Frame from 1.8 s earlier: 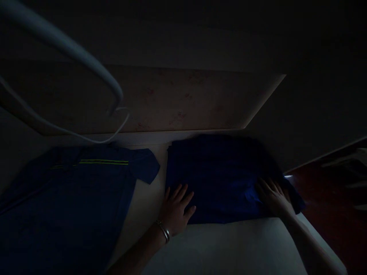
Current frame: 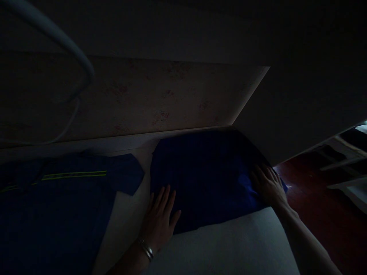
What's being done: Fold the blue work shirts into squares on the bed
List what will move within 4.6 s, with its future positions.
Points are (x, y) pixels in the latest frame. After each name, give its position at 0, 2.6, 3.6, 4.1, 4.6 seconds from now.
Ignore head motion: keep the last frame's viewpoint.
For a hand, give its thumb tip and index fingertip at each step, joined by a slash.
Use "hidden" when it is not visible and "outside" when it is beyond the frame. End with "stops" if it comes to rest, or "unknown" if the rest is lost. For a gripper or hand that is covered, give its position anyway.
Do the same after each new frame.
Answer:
blue work shirt with yellow stripes: (46, 218) (104, 268) (103, 249) (104, 246) (101, 240)
left hand: (177, 211)/(176, 191) (127, 224)/(134, 209) (0, 206)/(18, 194) (39, 196)/(43, 183) (15, 185)/(4, 191)
right hand: (254, 175)/(254, 164) (190, 148)/(193, 140) (165, 173)/(165, 167) stops

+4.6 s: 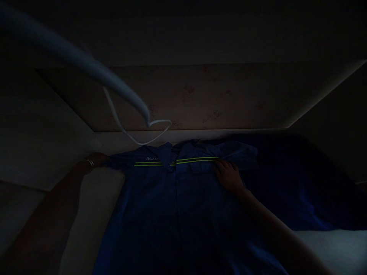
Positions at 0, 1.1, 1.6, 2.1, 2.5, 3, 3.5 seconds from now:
blue work shirt with yellow stripes: (178, 208) (177, 203) (178, 204) (179, 200) stops
left hand: (112, 156)/(107, 159) (152, 142)/(152, 144) unknown
right hand: (215, 168)/(213, 162) (198, 138)/(196, 138) (190, 143)/(192, 144) (199, 131)/(198, 132) (199, 131)/(198, 128) (199, 135)/(199, 128) (198, 141)/(201, 127)

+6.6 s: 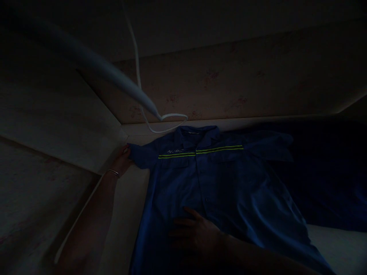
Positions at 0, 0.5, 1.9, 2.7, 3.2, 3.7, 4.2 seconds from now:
blue work shirt with yellow stripes: (202, 200) (200, 199) (195, 196) (195, 194) (194, 192) stops
left hand: (134, 152)/(132, 146) (132, 164)/(129, 158) (151, 159)/(146, 154) (151, 158)/(147, 154) (151, 158)/(147, 154) (150, 157)/(147, 154) (156, 143)/(155, 141)
right hand: (185, 269)/(170, 250) (185, 268)/(171, 250) (272, 133)/(273, 134) (273, 127)/(274, 125) (275, 129)/(273, 128) (225, 134)/(224, 134) (222, 132)/(222, 134)

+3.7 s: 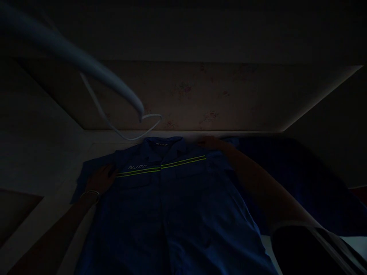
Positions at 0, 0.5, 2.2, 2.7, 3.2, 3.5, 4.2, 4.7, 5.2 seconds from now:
blue work shirt with yellow stripes: (164, 208) (165, 206) (166, 229) (165, 223) (164, 217) (163, 214) (164, 214) (167, 218) (167, 216)
left hand: (117, 169)/(114, 166) (127, 153)/(126, 151) outside/(133, 273) unknown
right hand: (199, 145)/(198, 146) (196, 144)/(195, 145) outside (253, 251)/(244, 236) unknown

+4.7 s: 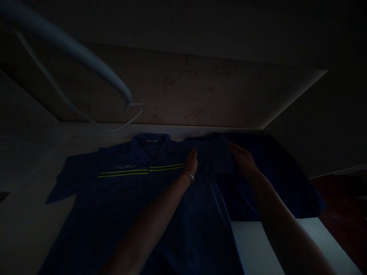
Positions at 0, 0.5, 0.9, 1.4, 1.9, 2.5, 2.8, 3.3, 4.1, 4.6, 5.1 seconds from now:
left hand: (194, 150)/(197, 144) (173, 146)/(188, 150) (178, 160)/(178, 157) (75, 164)/(74, 163) unknown
right hand: (226, 147)/(223, 143) (184, 165)/(178, 166) (182, 157)/(179, 152) (183, 156)/(183, 148) (92, 183)/(92, 174) (86, 189)/(87, 181) (93, 183)/(94, 175) (93, 183)/(94, 173) (95, 173)/(98, 166) (113, 158)/(111, 152) (142, 169)/(138, 167)

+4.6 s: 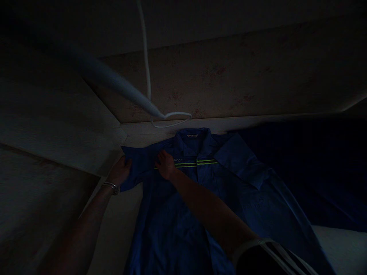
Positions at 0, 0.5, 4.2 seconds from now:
blue work shirt with yellow stripes: (201, 202) (204, 204) (296, 162)
left hand: (131, 158)/(131, 156) (179, 169)/(179, 165) (229, 159)/(218, 150)
right hand: (165, 152)/(160, 147) (195, 161)/(189, 159) outside

